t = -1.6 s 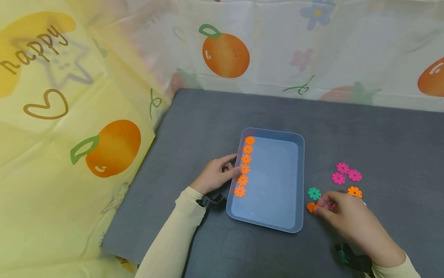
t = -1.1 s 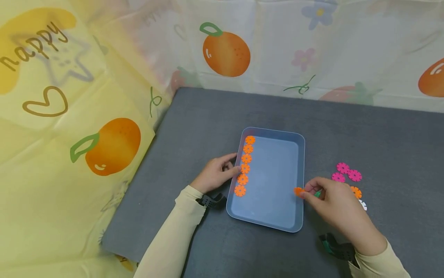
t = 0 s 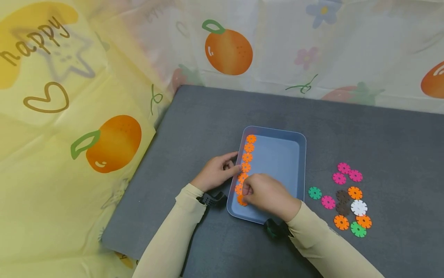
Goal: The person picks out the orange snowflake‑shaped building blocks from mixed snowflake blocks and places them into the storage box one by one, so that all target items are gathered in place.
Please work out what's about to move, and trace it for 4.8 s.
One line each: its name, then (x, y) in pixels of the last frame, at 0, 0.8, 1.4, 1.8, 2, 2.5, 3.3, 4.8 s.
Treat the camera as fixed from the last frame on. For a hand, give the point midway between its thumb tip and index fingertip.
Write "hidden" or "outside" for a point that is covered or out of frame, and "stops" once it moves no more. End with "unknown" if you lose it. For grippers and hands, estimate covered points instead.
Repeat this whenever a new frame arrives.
orange snowflake block: (341, 222) (341, 222) (341, 222) (341, 222) (341, 222) (341, 222) (338, 220) (266, 143)
right hand: (244, 197) (239, 199) (256, 197) (294, 201) (313, 205) (335, 219) (329, 219) (266, 144)

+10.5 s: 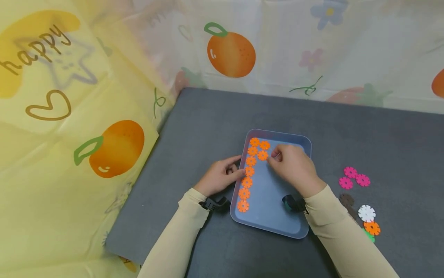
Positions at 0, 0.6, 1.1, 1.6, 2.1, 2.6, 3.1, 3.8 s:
orange snowflake block: (372, 228) hidden hidden (374, 225) (377, 229) (357, 194) (303, 169) (263, 167)
right hand: (267, 160) (297, 184) (344, 207) (366, 220) (374, 226) (358, 193) (301, 170) (265, 167)

